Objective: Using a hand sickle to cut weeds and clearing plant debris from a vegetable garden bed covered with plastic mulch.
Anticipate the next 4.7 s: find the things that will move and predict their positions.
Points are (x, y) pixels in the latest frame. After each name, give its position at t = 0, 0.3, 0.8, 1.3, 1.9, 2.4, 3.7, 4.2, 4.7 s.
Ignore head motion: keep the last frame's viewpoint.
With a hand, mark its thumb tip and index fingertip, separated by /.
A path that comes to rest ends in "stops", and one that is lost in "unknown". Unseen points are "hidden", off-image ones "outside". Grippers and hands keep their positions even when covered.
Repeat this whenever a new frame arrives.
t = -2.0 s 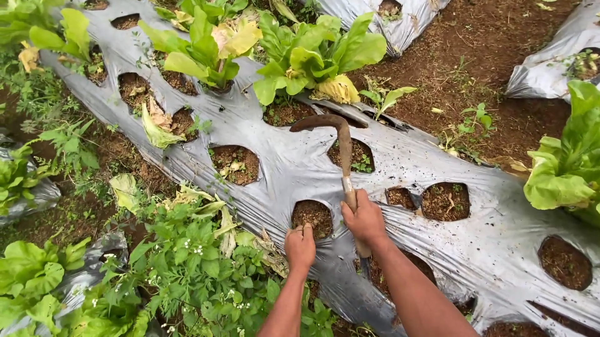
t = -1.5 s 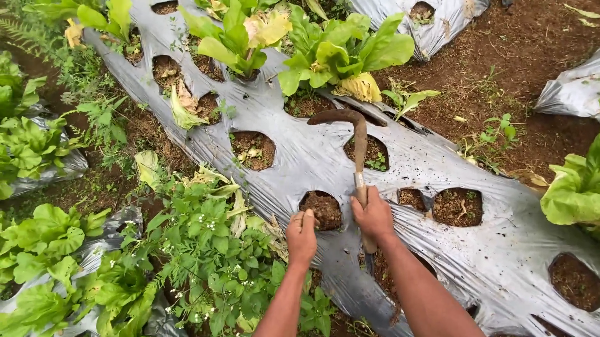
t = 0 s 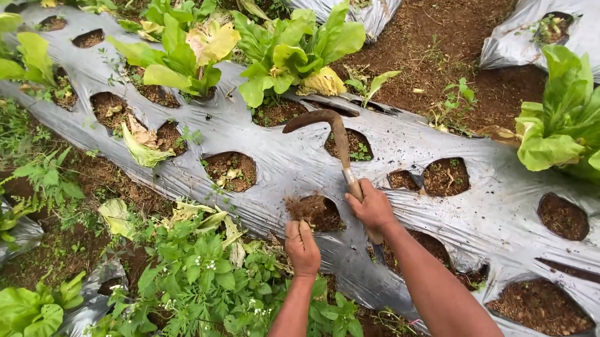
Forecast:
hand sickle with wooden handle: (345, 164) (346, 167) (386, 152) (396, 146) stops
plant stump with soil-covered roots: (304, 210) (309, 223) hidden hidden hidden hidden hidden hidden hidden
left hand: (299, 225)/(309, 228) (306, 223)/(305, 227) (333, 222)/(330, 221) (364, 161)/(351, 146) (347, 145)/(344, 146) (360, 158)/(358, 157) (349, 156)/(351, 155) (362, 167)/(365, 159) (342, 154)/(343, 152)
right hand: (344, 198)/(355, 192) (348, 198)/(356, 193) (372, 184)/(381, 181) (378, 174)/(384, 176) stops

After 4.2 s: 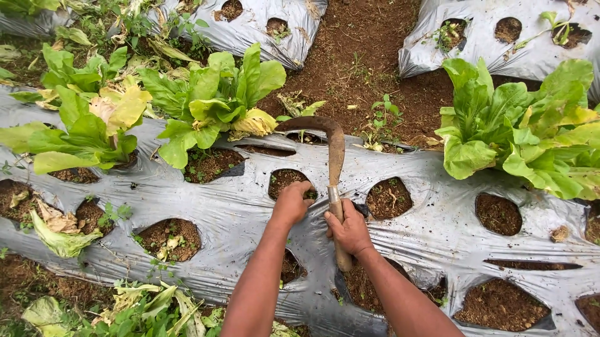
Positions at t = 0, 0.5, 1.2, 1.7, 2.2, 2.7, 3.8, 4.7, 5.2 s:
hand sickle with wooden handle: (334, 182) (335, 182) (335, 183) (334, 188) (359, 303) (373, 304) (371, 307) (373, 318) outside
bunch of tiny green weed seedlings: hidden hidden (260, 225) (285, 258) hidden hidden hidden hidden hidden
bushy weed clump with white flowers: (145, 321) (145, 321) (145, 321) (145, 321) (145, 321) (145, 321) (145, 321) (145, 321) outside
left hand: (313, 204)/(314, 195) (291, 194)/(291, 191) (261, 223)/(262, 221) (291, 255)/(286, 253) outside (308, 264)/(286, 250) (288, 270)/(286, 259) (294, 284)/(279, 263) outside/(274, 333)
right hand: (325, 215)/(330, 213) (326, 215)/(330, 212) (325, 217)/(332, 216) (323, 221)/(331, 221) outside/(364, 336) outside outside outside outside

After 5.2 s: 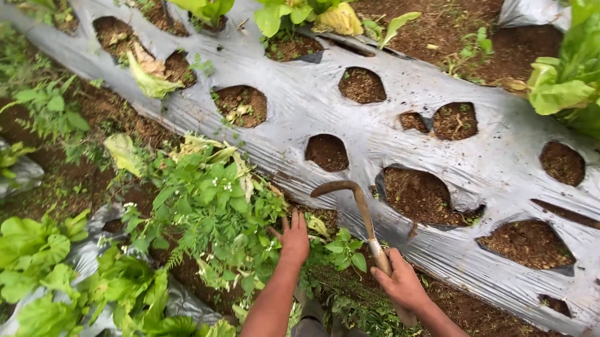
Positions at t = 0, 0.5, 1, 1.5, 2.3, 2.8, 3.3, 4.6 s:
hand sickle with wooden handle: (370, 234) (353, 237) (361, 249) (358, 247) (369, 266) (389, 255) (375, 270) (393, 297)
small broad-leaved green weed: (345, 251) (345, 251) (333, 260) (341, 263) (350, 259) hidden hidden hidden
left hand: (294, 244)/(302, 212) (302, 242)/(304, 230) (294, 254)/(305, 242) (290, 267)/(300, 252) (290, 263)/(296, 254) (352, 258)/(320, 225) (322, 265)/(323, 252) (306, 287)/(307, 267)
right hand: (373, 271)/(380, 266) (365, 273)/(367, 257) (368, 283)/(370, 267) (365, 280)/(364, 256) (377, 293)/(377, 278) (390, 289)/(393, 271) (387, 299)/(387, 290) (411, 324)/(412, 318)

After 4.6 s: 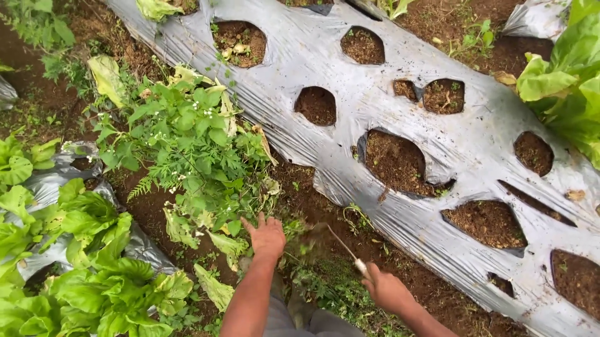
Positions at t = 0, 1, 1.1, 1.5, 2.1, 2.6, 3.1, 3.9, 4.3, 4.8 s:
hand sickle with wooden handle: (352, 256) (385, 238) (370, 236) (330, 245) (320, 231) (328, 209) (320, 191) (289, 161) (275, 168) (267, 158)
bushy weed clump with white flowers: (187, 145) (185, 140) (185, 140) (189, 142) (183, 144) (184, 145) (183, 143) (172, 139) (161, 133) (163, 138)
left hand: (270, 237)/(275, 221) (270, 236)/(274, 220) (257, 233)/(262, 226) (234, 231)/(246, 195) (223, 246)/(239, 207) (229, 243)/(242, 208) (240, 233)/(246, 210) (251, 174)/(249, 141) (208, 171)/(219, 175) (202, 178)/(234, 167)
right hand: (365, 281)/(366, 276) (381, 268)/(386, 254) (370, 268)/(372, 251) (341, 269)/(343, 259) (330, 257)/(332, 245) (329, 239)/(331, 225) (318, 220)/(324, 205) (286, 190)/(295, 176) (277, 194)/(287, 180) (265, 187)/(272, 172)

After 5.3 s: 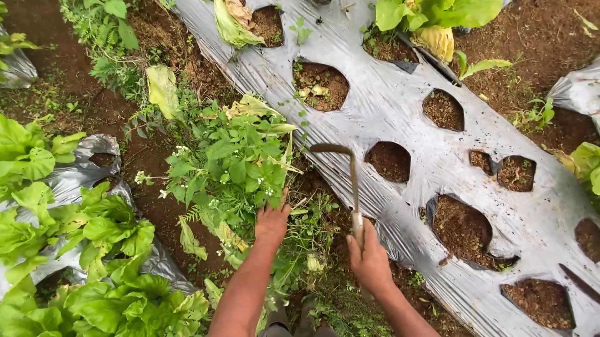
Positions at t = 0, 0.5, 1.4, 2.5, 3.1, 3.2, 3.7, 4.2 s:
hand sickle with wooden handle: (356, 209) (367, 222) (354, 242) (369, 246) (382, 293) (382, 278) (389, 269) (380, 271)
left hand: (269, 225)/(285, 213) (339, 209)/(311, 176) (294, 233)/(303, 227) (267, 244)/(282, 234) (265, 246)/(282, 231) (270, 244)/(283, 230) (267, 243)/(282, 233) (299, 232)/(300, 221)
right hand: (349, 240)/(357, 220) (361, 254)/(369, 237) (354, 274)/(361, 258) (367, 277)/(372, 258) (390, 326)/(391, 319) (388, 314)/(391, 295) (388, 301)/(392, 284) (380, 302)/(385, 292)

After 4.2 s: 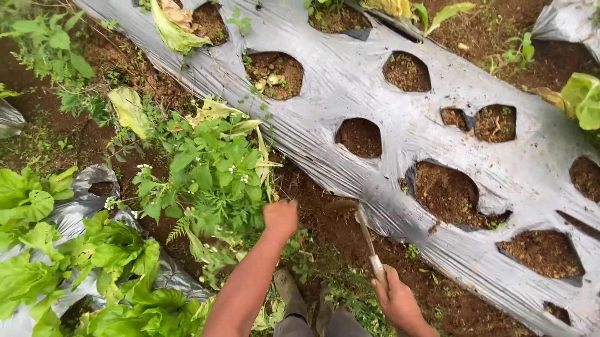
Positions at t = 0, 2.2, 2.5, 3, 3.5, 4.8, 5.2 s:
hand sickle with wooden handle: (371, 251) (294, 188) (299, 182) (317, 203) (313, 202) (276, 143) (272, 158)
bushy weed clump with white flowers: (204, 176) (206, 179) (204, 179) (204, 178) (196, 179) (196, 201) (197, 204)
wilted yellow lettuce leaves: (223, 116) (223, 116) (223, 116) (223, 116) (223, 116) (217, 144) (221, 145)
left hand: (287, 226)/(288, 215) (248, 194)/(255, 179) (242, 199)/(254, 191) (237, 204)/(245, 197) (225, 208)/(238, 195) (251, 166)/(233, 154) (236, 178)/(242, 165)
right hand: (374, 282)/(380, 271) (295, 214)/(300, 208) (301, 209)/(306, 200) (316, 231)/(323, 221) (314, 228)/(319, 218) (274, 175)/(280, 162) (273, 187)/(278, 179)

